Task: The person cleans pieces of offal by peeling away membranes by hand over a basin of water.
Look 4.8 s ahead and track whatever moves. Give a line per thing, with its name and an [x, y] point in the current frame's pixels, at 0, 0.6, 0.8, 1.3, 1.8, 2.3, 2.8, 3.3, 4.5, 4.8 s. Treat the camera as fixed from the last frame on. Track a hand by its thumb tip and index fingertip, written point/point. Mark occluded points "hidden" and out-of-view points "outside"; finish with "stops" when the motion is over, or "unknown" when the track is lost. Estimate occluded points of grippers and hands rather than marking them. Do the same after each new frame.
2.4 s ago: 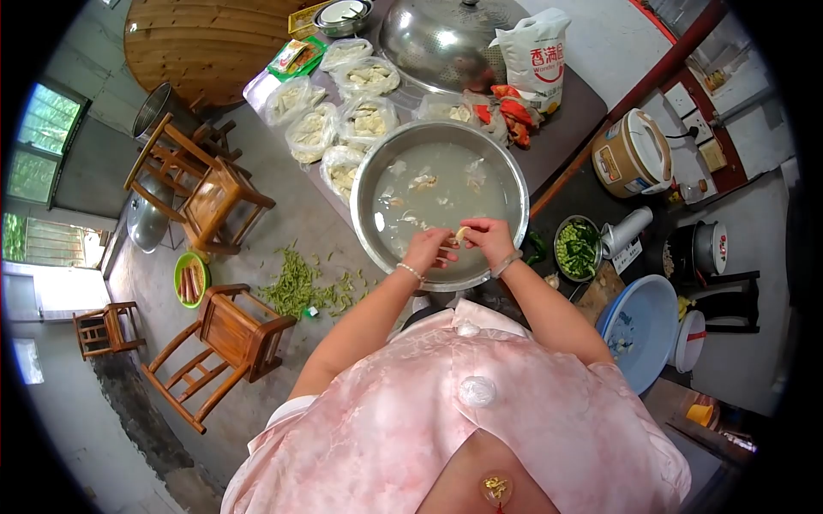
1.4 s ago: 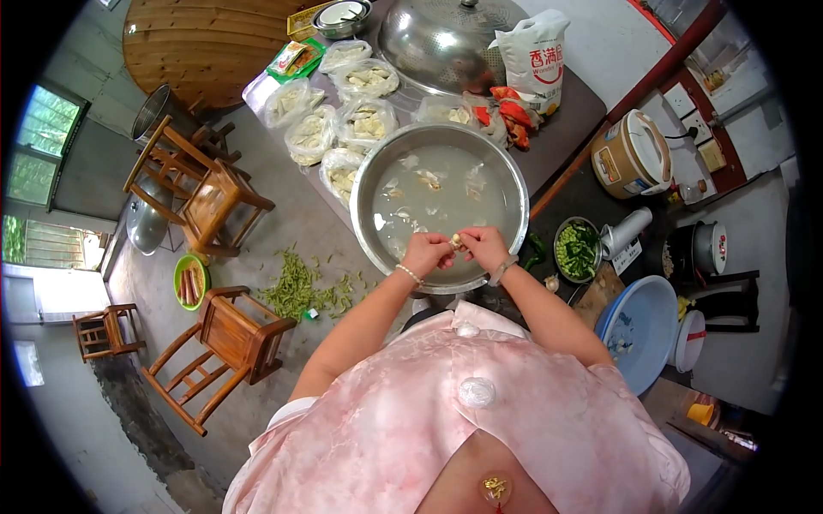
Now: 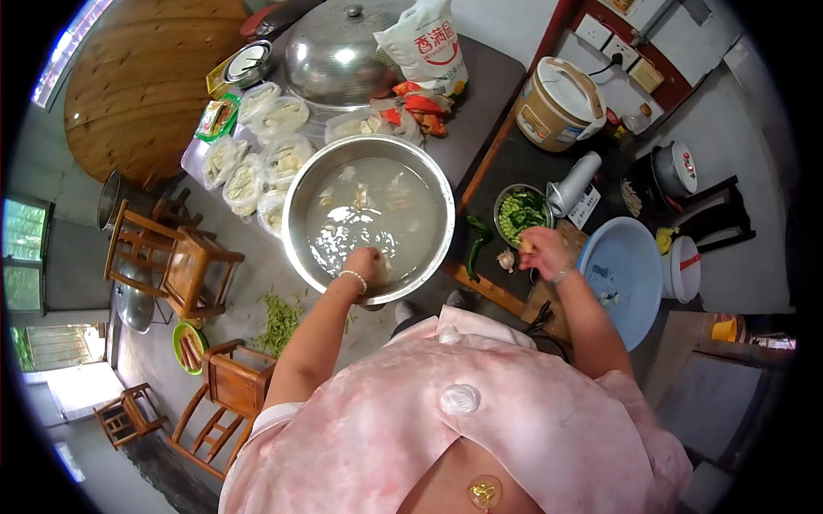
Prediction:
partial garlic bulb: [507, 260] [507, 260] [506, 261] [496, 266] [414, 231] [397, 240] [404, 241] stops
left hand: [380, 261]/[378, 259] [382, 262]/[381, 260] [375, 257]/[380, 253] [370, 260]/[374, 258] [401, 241]/[401, 233] [381, 246]/[382, 240] [387, 248]/[391, 249] [391, 247]/[395, 240] [381, 244]/[381, 244] [381, 243]/[383, 245]
right hand: [526, 235]/[524, 237] [599, 248]/[598, 238] [522, 272]/[515, 255] [502, 272]/[495, 262] [422, 233]/[406, 222] [390, 251]/[385, 233] [393, 253]/[390, 241] [400, 249]/[394, 239] [389, 245]/[386, 237] [390, 246]/[384, 237]

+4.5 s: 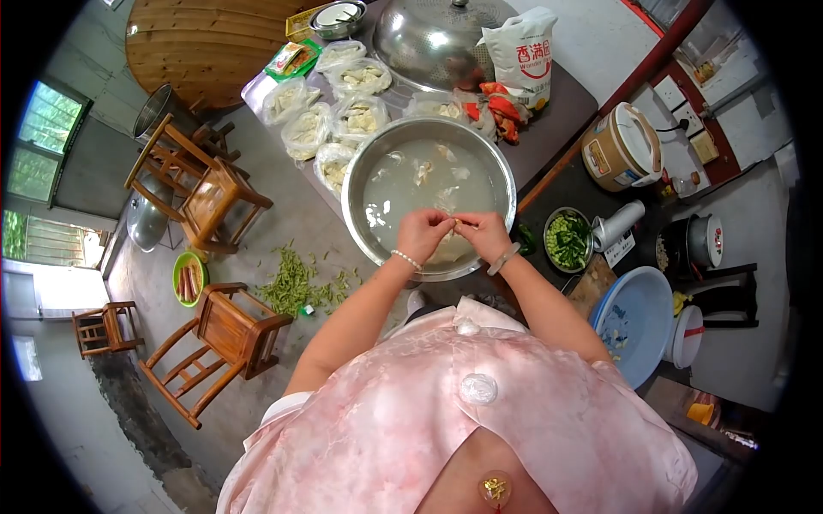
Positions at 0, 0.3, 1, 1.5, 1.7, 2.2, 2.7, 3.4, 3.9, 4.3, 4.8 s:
partial garlic bulb: [457, 227] [462, 230] [474, 236] [472, 237] [471, 237] [470, 237] [471, 239] [479, 235] [483, 238] [487, 240] [491, 244]
right hand: [456, 226]/[454, 218] [457, 227]/[453, 217] [467, 215]/[463, 208] [464, 216]/[461, 207] [463, 219]/[460, 210] [462, 216]/[457, 212] [460, 217]/[453, 221] [471, 211]/[463, 210] [455, 233]/[456, 223] [455, 230]/[455, 222] [482, 223]/[472, 217]

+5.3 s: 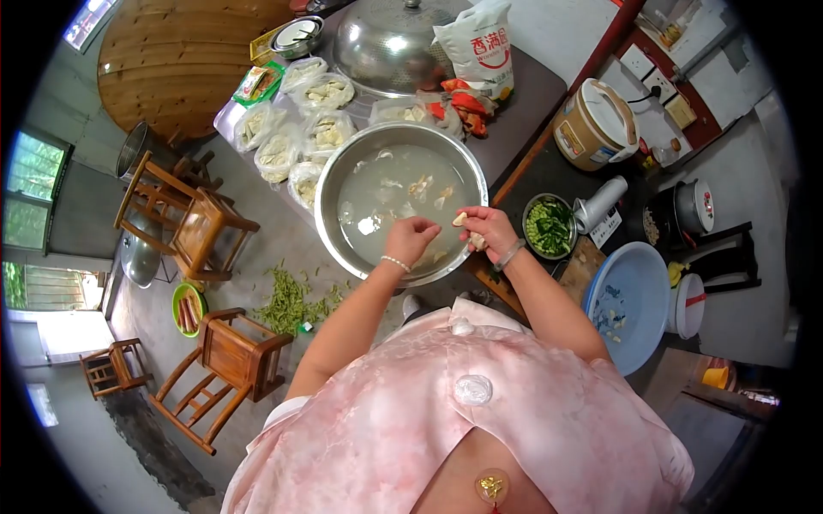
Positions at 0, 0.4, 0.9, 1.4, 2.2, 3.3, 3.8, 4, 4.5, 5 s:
partial garlic bulb: [476, 240] hidden hidden hidden [526, 238] [421, 217] stops
small pale garlic clove: [459, 220] [457, 226] [462, 233] [625, 248] hidden hidden hidden hidden hidden hidden
left hand: [437, 229]/[432, 225] [451, 230]/[452, 232] [454, 235]/[456, 237] [417, 239]/[417, 239] [425, 247]/[422, 248] [412, 220]/[423, 216] [423, 217]/[429, 207] [416, 216]/[428, 211] [419, 211]/[429, 203] [426, 214]/[430, 206]
right hand: [465, 220]/[459, 214] [461, 229]/[458, 220] [468, 233]/[467, 224] [626, 251]/[628, 246] [523, 221]/[516, 214] [425, 235]/[428, 202] [434, 222]/[427, 203] [435, 222]/[427, 208] [432, 222]/[431, 208] [438, 215]/[428, 205]

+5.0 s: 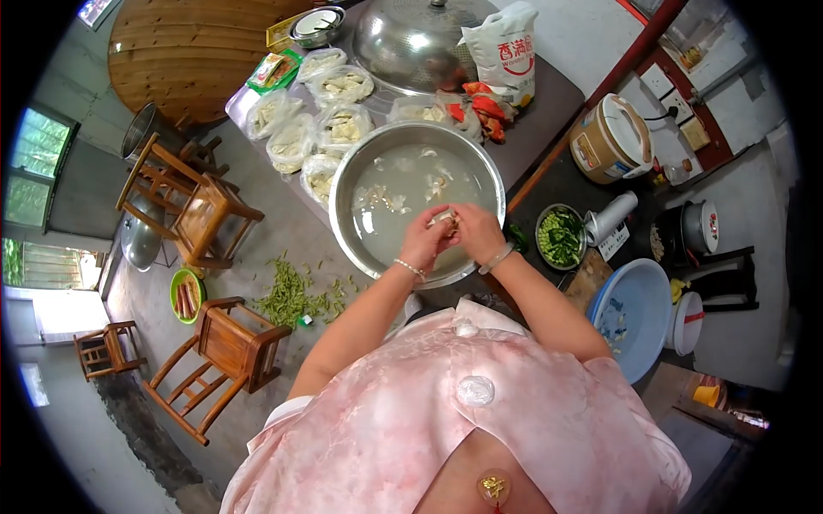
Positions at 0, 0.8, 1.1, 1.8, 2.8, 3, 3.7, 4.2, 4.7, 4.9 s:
partial garlic bulb: [445, 220] [445, 227] [441, 230] [431, 235] hidden hidden hidden hidden hidden [427, 243]
small pale garlic clove: hidden hidden [448, 225] [446, 225] [446, 220] [455, 219] [445, 221] [441, 221] [464, 220] [521, 228]
left hand: [447, 219]/[450, 211] [445, 222]/[445, 223] [440, 223]/[443, 226] [433, 223]/[435, 223] [438, 221]/[439, 223] [437, 223]/[437, 225] [440, 228]/[440, 231] [439, 226]/[439, 230] [431, 226]/[433, 229] [431, 229]/[433, 230]
right hand: [459, 220]/[450, 210] [448, 226]/[444, 217] [450, 225]/[443, 219] [449, 221]/[446, 212] [444, 225]/[441, 217] [456, 220]/[454, 213] [451, 220]/[446, 213] [445, 218]/[439, 216] [470, 212]/[464, 219] [529, 227]/[527, 222]

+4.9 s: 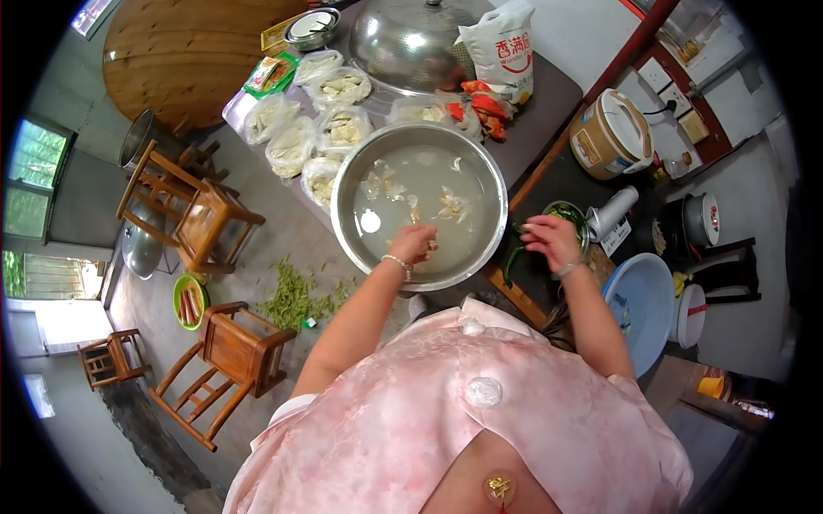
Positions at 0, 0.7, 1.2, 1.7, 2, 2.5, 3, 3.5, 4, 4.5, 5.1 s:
small pale garlic clove: hidden hidden hidden [439, 228] [439, 228] [422, 232] [435, 225] [429, 228] [426, 235] [432, 232] [437, 236]
left hand: [434, 231]/[436, 232] [443, 228]/[447, 227] [429, 226]/[430, 226] [432, 229]/[434, 228] [435, 230]/[436, 228] [420, 234]/[421, 229] [413, 228]/[414, 227] [425, 230]/[425, 233] [423, 235]/[426, 239] [425, 237]/[429, 242] [433, 236]/[437, 240]
right hand: [532, 226]/[530, 221] [614, 260]/[611, 257] [437, 233]/[432, 222] [439, 230]/[438, 227] [440, 231]/[440, 225] [427, 235]/[425, 229] [437, 228]/[435, 223] [432, 233]/[430, 225] [431, 237]/[429, 237] [435, 231]/[428, 229] [442, 233]/[434, 231]

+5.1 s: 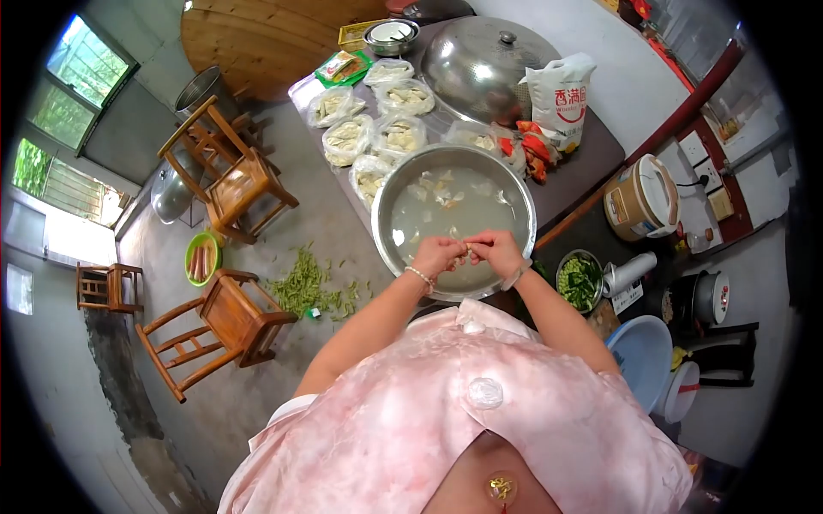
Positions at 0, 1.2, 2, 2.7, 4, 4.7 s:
small pale garlic clove: [467, 248] [466, 251] [477, 233] [463, 245] [470, 237] [466, 242]
right hand: [472, 247]/[465, 243] [471, 239]/[470, 239] [484, 226]/[476, 227] [468, 235]/[460, 233] [475, 234]/[474, 232] [473, 238]/[470, 236]

